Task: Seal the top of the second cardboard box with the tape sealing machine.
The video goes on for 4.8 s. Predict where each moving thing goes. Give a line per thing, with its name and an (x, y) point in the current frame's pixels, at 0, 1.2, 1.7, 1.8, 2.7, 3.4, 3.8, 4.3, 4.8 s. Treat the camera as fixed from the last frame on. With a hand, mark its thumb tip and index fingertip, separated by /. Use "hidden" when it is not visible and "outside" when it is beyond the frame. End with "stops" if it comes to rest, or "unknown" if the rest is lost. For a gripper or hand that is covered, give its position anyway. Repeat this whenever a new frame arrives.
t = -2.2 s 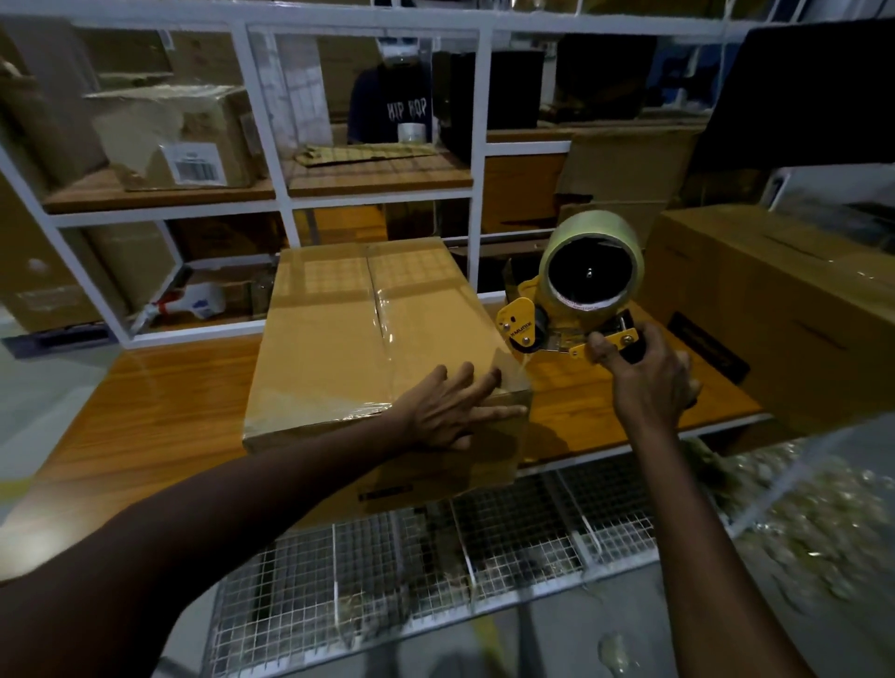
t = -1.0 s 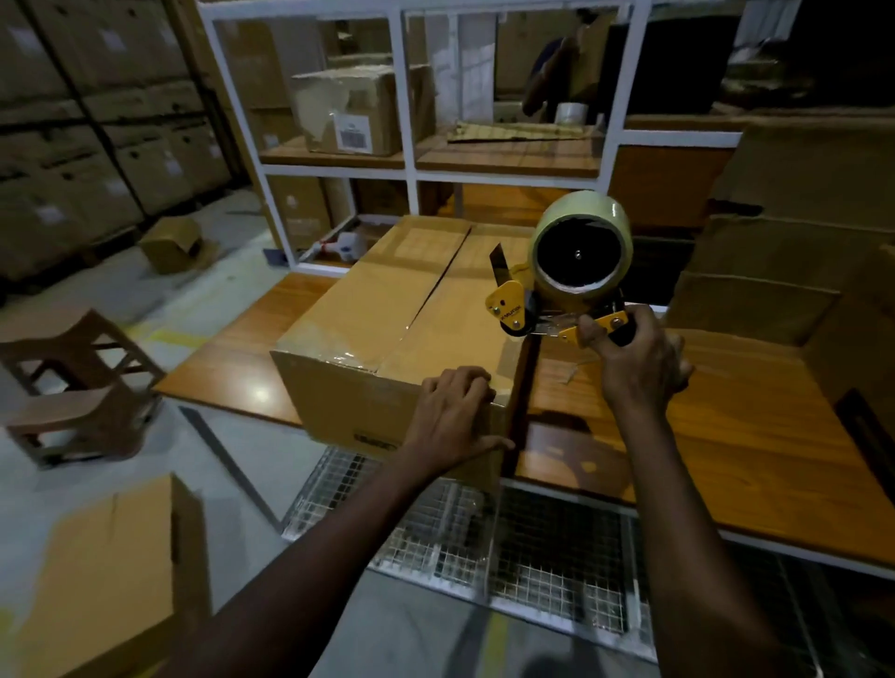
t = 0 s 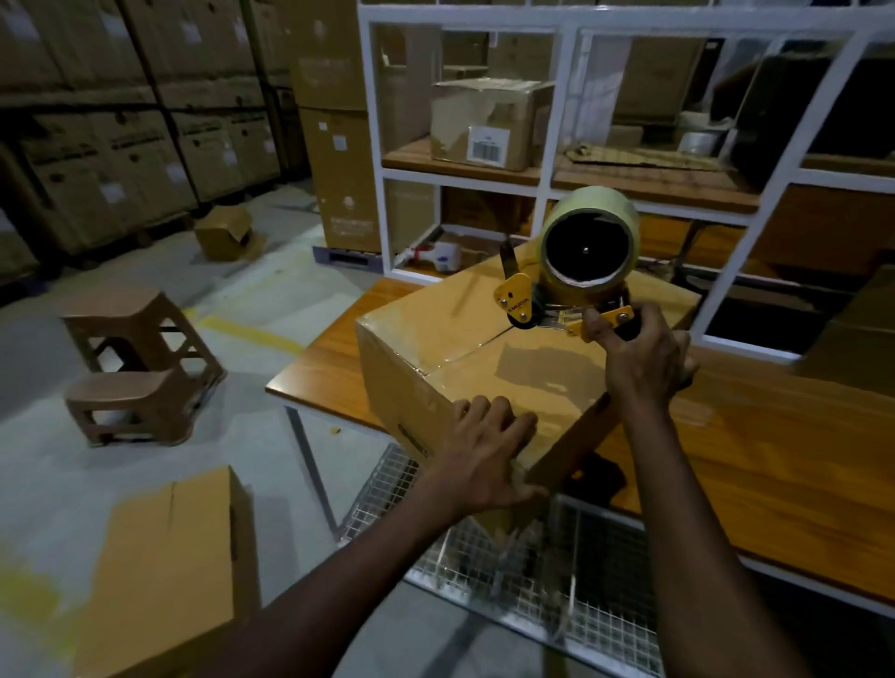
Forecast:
brown Crompton cardboard box: (496, 370) (445, 344) (456, 342) (467, 344) (449, 357) (448, 348) stops
yellow tape dispenser with tape roll: (579, 277) (704, 273) (715, 264) (690, 263) (373, 252) (385, 236) (398, 236) (388, 309) (391, 331)
left hand: (544, 486)/(519, 428) (661, 399)/(612, 341) (642, 387)/(626, 364) (635, 395)/(613, 375) (312, 349)/(342, 351) (360, 334)/(364, 327) (344, 369)/(347, 365) (308, 391)/(316, 397) (315, 396)/(323, 406)
right hand: (590, 309)/(618, 315) (725, 304)/(748, 308) (741, 295)/(755, 300) (719, 293)/(733, 295) (399, 272)/(430, 267) (408, 260)/(435, 263) (419, 261)/(445, 258) (407, 324)/(434, 316) (409, 344)/(439, 328)

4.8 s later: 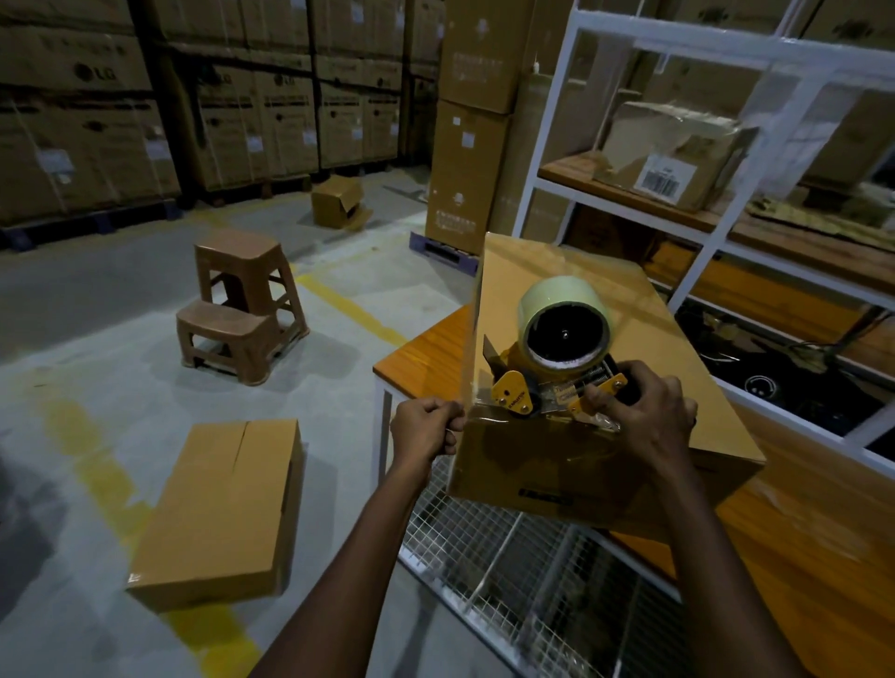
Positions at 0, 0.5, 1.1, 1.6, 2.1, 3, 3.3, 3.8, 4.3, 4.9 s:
brown Crompton cardboard box: (594, 384) (594, 385) (594, 384) (594, 384) (599, 383) (618, 387) (617, 390) (615, 388) (602, 385) (611, 385)
yellow tape dispenser with tape roll: (562, 361) (556, 364) (557, 365) (581, 380) (751, 413) (885, 444) (883, 444) outside (866, 466) (873, 513)
left hand: (455, 402)/(462, 416) (458, 427)/(453, 449) (491, 437)/(470, 391) (477, 424)/(476, 397) (492, 428)/(480, 397) (602, 447)/(604, 421) (687, 463)/(686, 436) (639, 454)/(651, 429) (636, 459)/(639, 433) (639, 457)/(643, 432)
right hand: (591, 384)/(610, 371) (583, 386)/(611, 371) (584, 389)/(612, 377) (605, 402)/(625, 382) (762, 429)/(757, 405) (877, 463)/(845, 429) (853, 457)/(848, 431) (868, 483)/(851, 455) (835, 482)/(816, 453) (858, 532)/(849, 509)

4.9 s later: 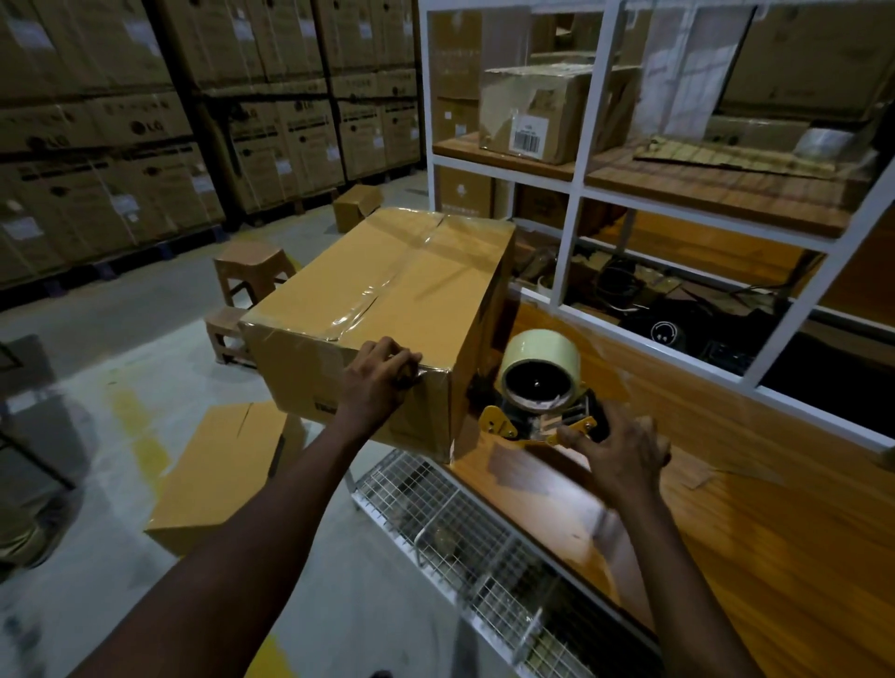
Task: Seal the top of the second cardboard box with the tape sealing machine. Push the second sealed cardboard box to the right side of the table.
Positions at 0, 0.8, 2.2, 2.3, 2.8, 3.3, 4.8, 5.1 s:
brown Crompton cardboard box: (392, 319) (383, 312) (384, 316) (380, 313) (383, 315) (372, 307) (323, 296) (322, 297)
yellow tape dispenser with tape roll: (538, 400) (492, 396) (608, 447) (612, 460) (610, 495) (635, 505) stops
left hand: (412, 378)/(411, 355) (416, 373)/(416, 359) (410, 380)/(412, 358) (407, 382)/(413, 359) (409, 384)/(413, 359) (417, 387)/(420, 357) (250, 329)/(246, 328) (242, 325)/(245, 330)
right hand: (563, 426)/(586, 413) (510, 411)/(539, 403) (628, 471)/(655, 489) (633, 482)/(656, 506) (642, 506)/(662, 535) (549, 406)/(582, 391) (278, 303)/(296, 294) (261, 318)/(289, 299)

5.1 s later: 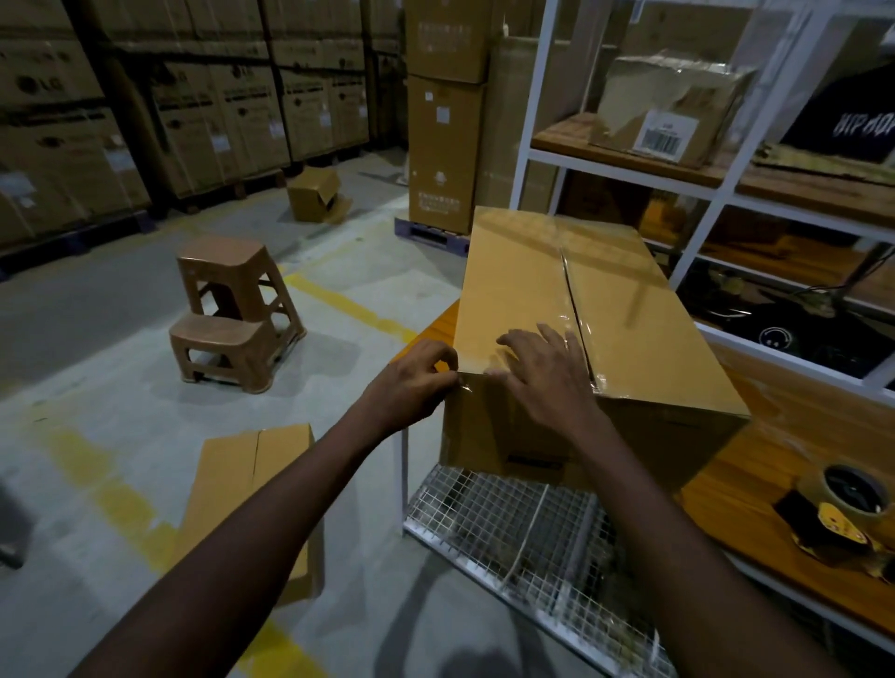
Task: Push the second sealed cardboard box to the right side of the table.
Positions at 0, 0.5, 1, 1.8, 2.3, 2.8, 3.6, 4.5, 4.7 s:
brown Crompton cardboard box: (576, 340) (579, 344) (591, 343) (602, 333) (619, 330) (661, 338) (673, 336) (611, 327) (596, 325)
left hand: (451, 377)/(448, 382) (472, 377)/(472, 342) (516, 371)/(511, 345) (545, 378)/(533, 350) (654, 392)/(643, 365) (702, 404)/(692, 371) (715, 406)/(687, 381) (517, 423)/(500, 359) (512, 425)/(507, 356)
right hand: (488, 368)/(501, 339) (496, 409)/(511, 348) (550, 345)/(572, 313) (658, 365)/(658, 364) (753, 408)/(718, 375) (718, 415)/(707, 382) (742, 360)/(705, 383) (652, 409)/(699, 373) (621, 437)/(678, 377)

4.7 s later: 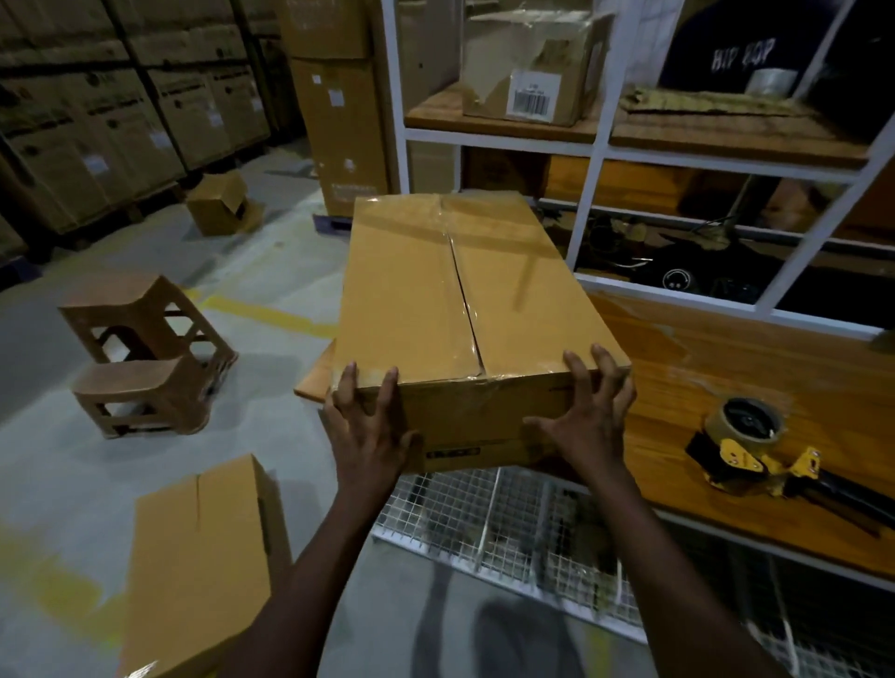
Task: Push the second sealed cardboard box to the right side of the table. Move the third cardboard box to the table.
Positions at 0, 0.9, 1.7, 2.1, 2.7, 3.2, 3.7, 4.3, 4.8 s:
brown Crompton cardboard box: (468, 322) (569, 333) outside outside outside outside stops
left hand: (415, 437)/(390, 369) (613, 538)/(583, 457) outside outside outside (763, 555)/(675, 434) (163, 586)/(112, 538) (106, 563)/(85, 536) (174, 582)/(144, 565)
right hand: (525, 424)/(567, 354) (774, 509)/(882, 432) outside outside outside (782, 494)/(826, 422) (231, 525)/(247, 466) (179, 519)/(203, 487) (229, 544)/(248, 517)

